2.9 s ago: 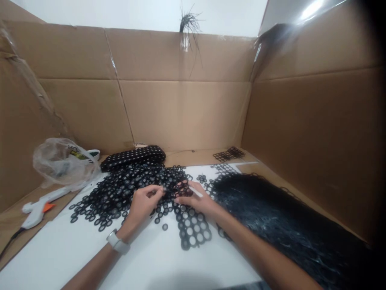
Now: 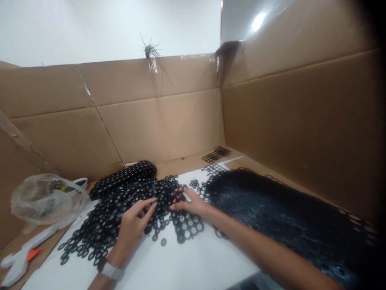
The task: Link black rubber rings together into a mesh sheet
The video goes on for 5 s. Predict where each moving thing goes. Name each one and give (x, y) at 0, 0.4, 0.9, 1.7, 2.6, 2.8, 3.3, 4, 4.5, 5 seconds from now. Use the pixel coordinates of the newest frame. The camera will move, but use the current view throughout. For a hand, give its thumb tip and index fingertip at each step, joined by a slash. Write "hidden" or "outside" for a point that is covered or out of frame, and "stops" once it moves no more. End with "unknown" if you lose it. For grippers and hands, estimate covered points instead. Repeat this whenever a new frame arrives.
black rubber ring mesh sheet: (183, 215) (180, 216) (181, 219) (181, 214) (173, 204) (173, 202) (176, 199) (174, 200) (173, 201) (172, 204)
white pen-shaped tool: (187, 197) (185, 200) (184, 204) (187, 198) (185, 205) (185, 205) (188, 202) (186, 200) (187, 201) (185, 207)
left hand: (155, 206)/(156, 198) (163, 212)/(167, 203) (165, 215)/(169, 209) (165, 212)/(166, 204) (164, 208)/(165, 202) (164, 208)/(166, 207) (142, 195)/(145, 197) (164, 210)/(166, 202) (164, 210)/(165, 202) (159, 204)/(162, 212)
right hand: (172, 209)/(175, 195) (167, 212)/(171, 201) (165, 219)/(171, 207) (169, 208)/(174, 198) (168, 210)/(168, 203) (170, 208)/(167, 205) (173, 203)/(171, 196) (169, 210)/(170, 195) (169, 210)/(172, 198) (168, 213)/(168, 208)

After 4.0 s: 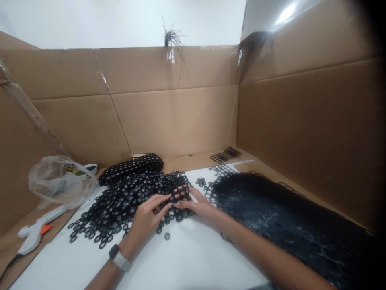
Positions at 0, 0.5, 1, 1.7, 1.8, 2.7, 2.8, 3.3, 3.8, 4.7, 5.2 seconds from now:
black rubber ring mesh sheet: (180, 196) (179, 197) (179, 200) (184, 191) (182, 193) (177, 190) (176, 190) (179, 187) (179, 187) (179, 190) (182, 183)
white pen-shaped tool: (193, 197) (193, 199) (192, 205) (195, 193) (194, 196) (187, 204) (188, 205) (194, 199) (195, 199) (194, 203) (198, 195)
left hand: (169, 205)/(172, 197) (169, 204)/(171, 197) (165, 198)/(166, 206) (163, 199)/(165, 193) (167, 202)/(169, 194) (165, 200)/(166, 195) (166, 201)/(167, 197) (170, 204)/(171, 199) (170, 204)/(171, 196) (167, 203)/(170, 202) (146, 190)/(151, 189)
right hand: (175, 206)/(177, 191) (175, 206)/(178, 194) (174, 209)/(174, 204) (177, 199)/(184, 187) (176, 201)/(182, 189) (168, 218)/(171, 190) (169, 211)/(172, 192) (175, 196)/(177, 190) (174, 200)/(176, 195) (172, 203)/(176, 206) (178, 193)/(180, 192)

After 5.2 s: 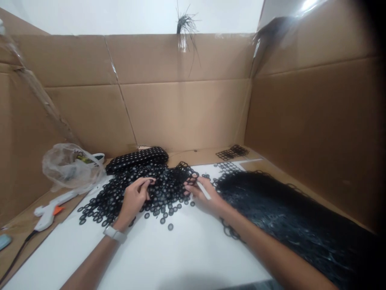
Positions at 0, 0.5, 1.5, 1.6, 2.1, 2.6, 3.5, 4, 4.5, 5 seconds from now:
black rubber ring mesh sheet: (188, 177) (186, 181) (181, 184) (183, 183) (184, 182) (184, 183) (183, 183) (181, 184) (183, 183) (187, 182)
white pen-shaped tool: (203, 190) (200, 193) (200, 196) (200, 198) (200, 191) (199, 194) (196, 198) (196, 196) (194, 193) (197, 189)
left hand: (151, 181)/(156, 181) (172, 195)/(176, 185) (164, 185)/(165, 195) (156, 181)/(161, 188) (174, 194)/(177, 186) (174, 195)/(177, 189) (173, 198)/(175, 195) (167, 189)/(169, 187) (170, 188)/(170, 187) (132, 173)/(130, 170)
right hand: (183, 187)/(185, 186) (180, 192)/(183, 186) (175, 198)/(179, 193) (176, 198)/(180, 194) (180, 192)/(184, 186) (179, 196)/(182, 189) (176, 198)/(183, 195) (179, 196)/(183, 192) (185, 194)/(186, 189) (189, 189)/(190, 187)

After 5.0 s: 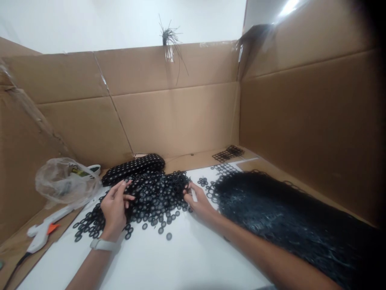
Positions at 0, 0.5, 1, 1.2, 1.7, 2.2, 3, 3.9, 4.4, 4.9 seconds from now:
white pen-shaped tool: (193, 194) (192, 197) (192, 197) (192, 198) (191, 198) (191, 199) (190, 202) stops
left hand: (126, 183)/(125, 180) (130, 182)/(126, 179) (133, 182)/(128, 180) stops
right hand: (185, 195)/(186, 192) (185, 197)/(184, 194) (185, 197)/(184, 195) (184, 198)/(184, 195) (184, 199)/(184, 197) (184, 199)/(183, 198) stops

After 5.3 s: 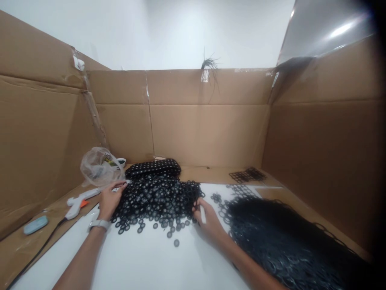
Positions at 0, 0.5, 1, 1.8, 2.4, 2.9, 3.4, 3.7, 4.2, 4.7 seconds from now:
left hand: (126, 183)/(124, 183) (127, 182)/(125, 182) (126, 182)/(124, 182) (128, 180)/(126, 180) (125, 178)/(122, 178) (126, 179)/(123, 178) (135, 183)/(135, 181) (138, 186)/(141, 184) stops

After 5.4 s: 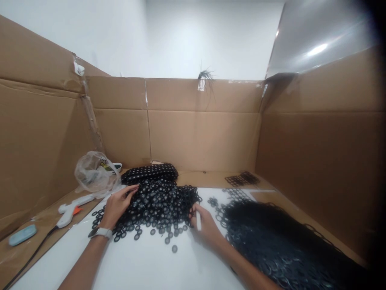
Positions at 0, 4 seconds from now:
white pen-shaped tool: (198, 221) (308, 237)
right hand: (194, 219)/(192, 217) (297, 222)/(299, 216)

